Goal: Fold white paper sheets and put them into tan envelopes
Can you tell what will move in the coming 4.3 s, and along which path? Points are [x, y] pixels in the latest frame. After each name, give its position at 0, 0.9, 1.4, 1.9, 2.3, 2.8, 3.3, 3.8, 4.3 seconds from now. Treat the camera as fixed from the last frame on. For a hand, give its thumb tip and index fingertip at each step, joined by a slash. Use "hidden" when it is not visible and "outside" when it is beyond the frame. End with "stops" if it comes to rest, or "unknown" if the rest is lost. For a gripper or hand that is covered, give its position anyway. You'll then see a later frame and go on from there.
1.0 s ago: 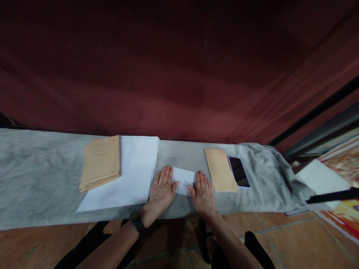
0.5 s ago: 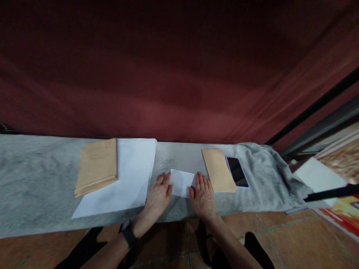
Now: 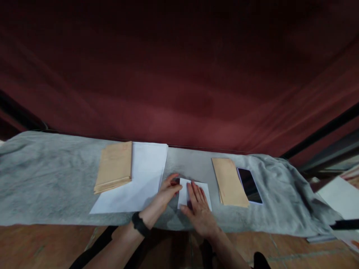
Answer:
folded white paper sheet: [194, 195] [201, 187] [198, 189] [198, 189] [205, 181] stops
tan envelope: [115, 164] hidden hidden hidden [174, 167] [175, 170] [172, 178] [177, 186] [179, 188]
right hand: [183, 207]/[188, 186] [206, 185]/[211, 179] [202, 189]/[205, 183] [204, 190]/[214, 176] [193, 185]/[194, 176] [195, 183]/[194, 182] [197, 185]/[195, 183] [200, 187]/[197, 183] [201, 187]/[201, 187]

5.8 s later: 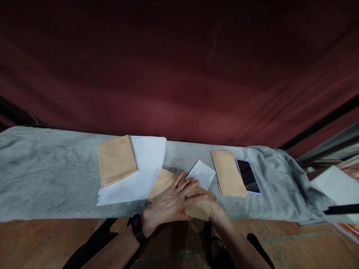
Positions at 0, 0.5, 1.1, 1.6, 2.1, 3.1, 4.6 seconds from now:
folded white paper sheet: [201, 175] [201, 175] [200, 179] [196, 184] [193, 184] [189, 185] [208, 175]
tan envelope: [181, 195] [179, 189] [168, 176] [166, 176] [165, 174] [163, 169] [167, 169]
left hand: [189, 219]/[205, 198] [176, 198]/[188, 175] [166, 186]/[171, 162] [163, 188]/[169, 162] [163, 185]/[169, 160] [162, 179]/[164, 155] [163, 179]/[167, 156]

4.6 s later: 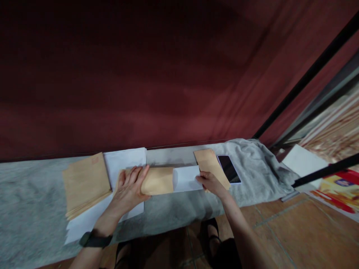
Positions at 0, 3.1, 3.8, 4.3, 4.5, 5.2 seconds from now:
tan envelope: [149, 181] [165, 178] [169, 170] [169, 169] [172, 171] [171, 177]
left hand: [147, 192]/[147, 167] [143, 174]/[141, 167] [173, 188]/[170, 189] [175, 190]/[171, 183] [170, 190]/[169, 182] [163, 183]/[166, 181]
right hand: [196, 179]/[201, 184] [187, 181]/[192, 167] [187, 182]/[188, 178] [185, 186]/[185, 180] [190, 183]/[191, 178] [183, 186]/[176, 180]

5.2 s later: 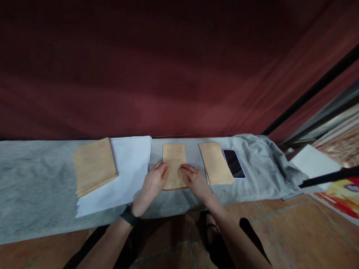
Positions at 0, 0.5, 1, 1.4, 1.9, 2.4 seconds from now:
left hand: [167, 171]/[169, 170] [180, 157]/[181, 148] [183, 161]/[185, 153] [184, 178]/[185, 167] [183, 197]/[186, 180] [186, 198]/[188, 182]
right hand: [186, 176]/[179, 170] [186, 174]/[179, 170] [190, 173]/[183, 171] [190, 171]/[184, 164] [177, 173]/[174, 165] [178, 169]/[177, 158]

